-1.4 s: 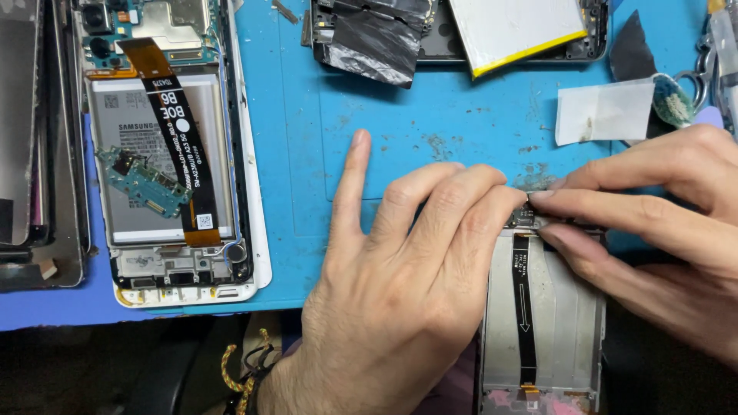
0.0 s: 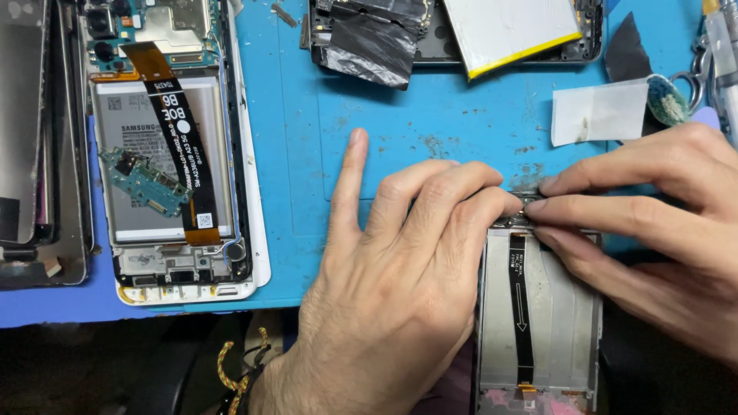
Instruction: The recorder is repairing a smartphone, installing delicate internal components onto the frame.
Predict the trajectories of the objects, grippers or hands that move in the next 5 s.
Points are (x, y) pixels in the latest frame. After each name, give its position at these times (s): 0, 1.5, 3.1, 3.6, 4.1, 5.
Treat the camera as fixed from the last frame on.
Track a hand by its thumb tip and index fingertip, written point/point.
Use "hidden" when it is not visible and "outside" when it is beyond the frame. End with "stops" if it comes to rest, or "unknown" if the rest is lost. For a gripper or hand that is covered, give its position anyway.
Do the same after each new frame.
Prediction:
phone frame with black flex cable and pink patches: (539, 311) (538, 310) (574, 347) (563, 347) (557, 327) (536, 293)
black tweezers: hidden hidden outside hidden hidden (661, 183)
left hand: (488, 235)/(500, 195) (488, 231)/(498, 195) (497, 297)/(532, 271) (506, 281)/(525, 265) (520, 271)/(521, 260) (517, 247)/(508, 246)
right hand: (548, 240)/(539, 214) (543, 245)/(542, 215) outside unknown

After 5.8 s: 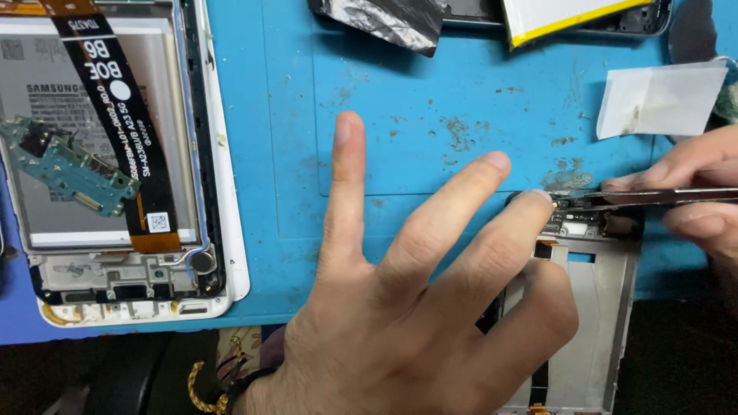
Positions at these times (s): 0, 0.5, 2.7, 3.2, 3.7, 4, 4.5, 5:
phone frame with black flex cable and pink patches: (579, 329) (582, 339) (582, 340) (581, 343) (574, 344) (571, 343) stops
black tweezers: (663, 198) (667, 201) hidden hidden (663, 331) (666, 316) (667, 306) (665, 300)
left hand: (545, 249)/(545, 274) (545, 252)/(545, 277) (563, 279)/(552, 277) (560, 270)/(547, 279) (557, 265)/(540, 287) (542, 256)/(527, 289) (534, 269)/(529, 283) (545, 273)/(524, 298)
right hand: (669, 208)/(650, 174) (681, 198)/(663, 169) unknown

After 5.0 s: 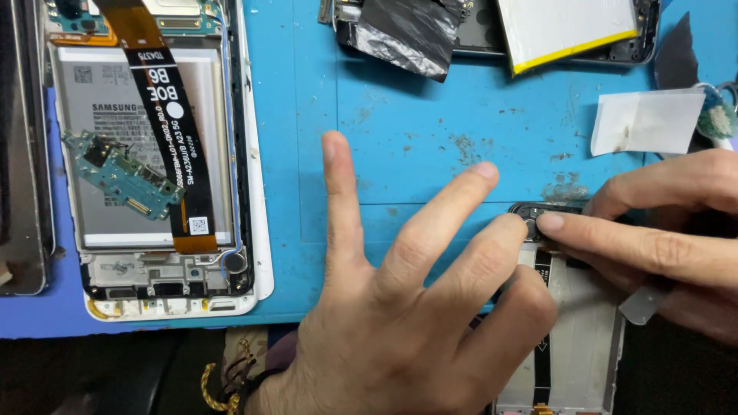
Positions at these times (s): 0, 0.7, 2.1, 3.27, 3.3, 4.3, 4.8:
black tweezers: (648, 297) (653, 282) (656, 283) (636, 297) (636, 296) (638, 288) (628, 299)
right hand: (639, 281)/(554, 238) (588, 264)/(553, 238) (611, 265)/(572, 223) (608, 285)/(560, 235) (607, 284)/(561, 236) (591, 258)/(547, 223) (596, 271)/(541, 227)

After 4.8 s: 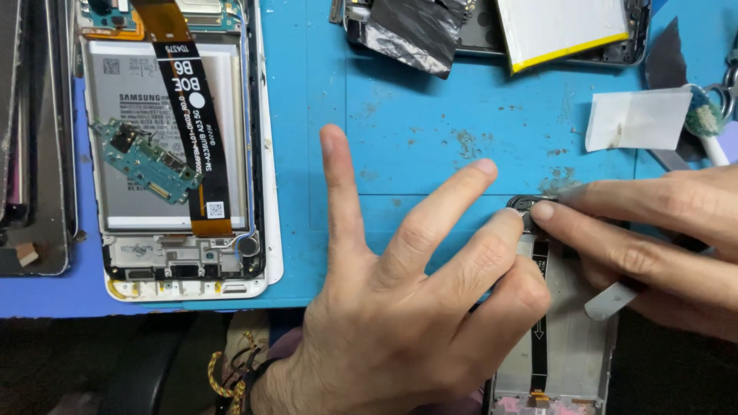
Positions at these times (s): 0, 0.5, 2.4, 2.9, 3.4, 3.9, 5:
phone frame with black flex cable and pink patches: (557, 320) (557, 322) (598, 332) (620, 351) (628, 345) (624, 349) (582, 328)
black tweezers: (623, 292) (631, 289) outside outside outside hidden hidden
left hand: (529, 251)/(524, 263) (529, 245)/(520, 264) (548, 261)/(539, 296) (554, 292)/(575, 272) (562, 306)/(586, 266) (554, 306)/(582, 264) (541, 254)/(520, 280)
right hand: (592, 266)/(538, 224) (590, 251)/(542, 226) outside outside outside outside (656, 200)/(697, 183)

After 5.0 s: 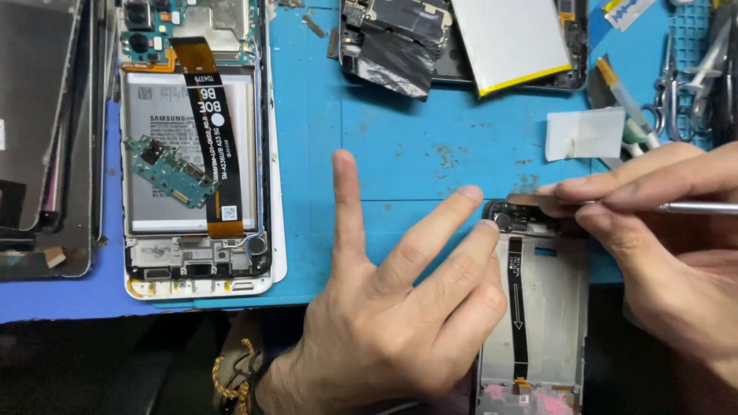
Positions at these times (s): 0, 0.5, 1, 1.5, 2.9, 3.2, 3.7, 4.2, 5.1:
phone frame with black flex cable and pink patches: (534, 314) (507, 279) (502, 277) (501, 281) (498, 296) (501, 290) (506, 298) (511, 309) (523, 314)
metal scalpel: (646, 207) (584, 227) (560, 227) (553, 227) (524, 242) (520, 239) (510, 272) (515, 315) (540, 381)
left hand: (497, 252)/(481, 276) (476, 235)/(469, 259) (481, 235)/(469, 258) (481, 242)/(469, 261) (474, 255)/(461, 276) (473, 256)/(457, 277) (474, 258)/(459, 282) (479, 248)/(462, 276) (497, 250)/(487, 270)
right hand: (595, 205)/(623, 189) (604, 226)/(601, 217) (596, 239)/(610, 221) (582, 243)/(601, 223) (542, 269)/(570, 267) (539, 266)/(573, 270) (519, 308)/(552, 322) (516, 339)/(531, 354) outside

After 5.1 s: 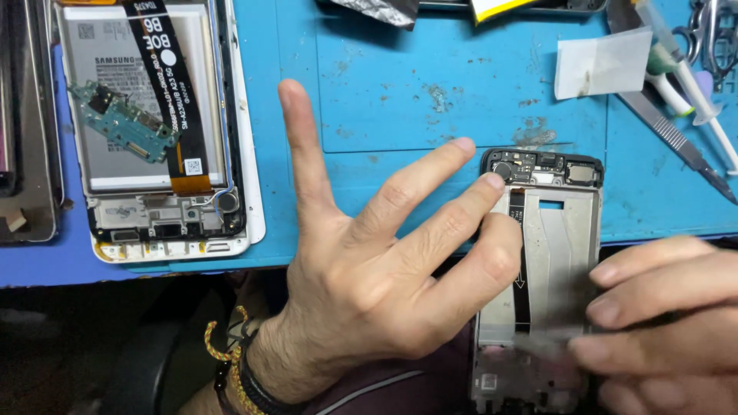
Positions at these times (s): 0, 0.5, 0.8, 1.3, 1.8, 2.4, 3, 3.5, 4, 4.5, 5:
phone frame with black flex cable and pink patches: (539, 277) (554, 278) (556, 273) (543, 258) (539, 266) (537, 264) (533, 263) (535, 261) (542, 271) (546, 278) (533, 268)
metal scalpel: (553, 348) (737, 195) (706, 119) (636, 98) stops
left hand: (511, 204)/(498, 227) (512, 219)/(482, 261) (516, 222)/(502, 249) (503, 219)/(489, 244) (509, 212)/(490, 242) (507, 209)/(488, 238) (506, 206)/(490, 236) (510, 216)/(489, 240) (500, 217)/(484, 251) (504, 220)/(481, 257) (503, 222)/(487, 249)
right hand: (603, 398)/(648, 393) (694, 178)/(674, 160) (688, 139)/(696, 116) (573, 223)/(549, 198) (552, 210)/(544, 185) (544, 215)/(536, 189) (534, 214)/(530, 186) (550, 222)/(523, 193) (552, 217)/(527, 188) (562, 224)/(527, 186) (553, 218)/(524, 196)

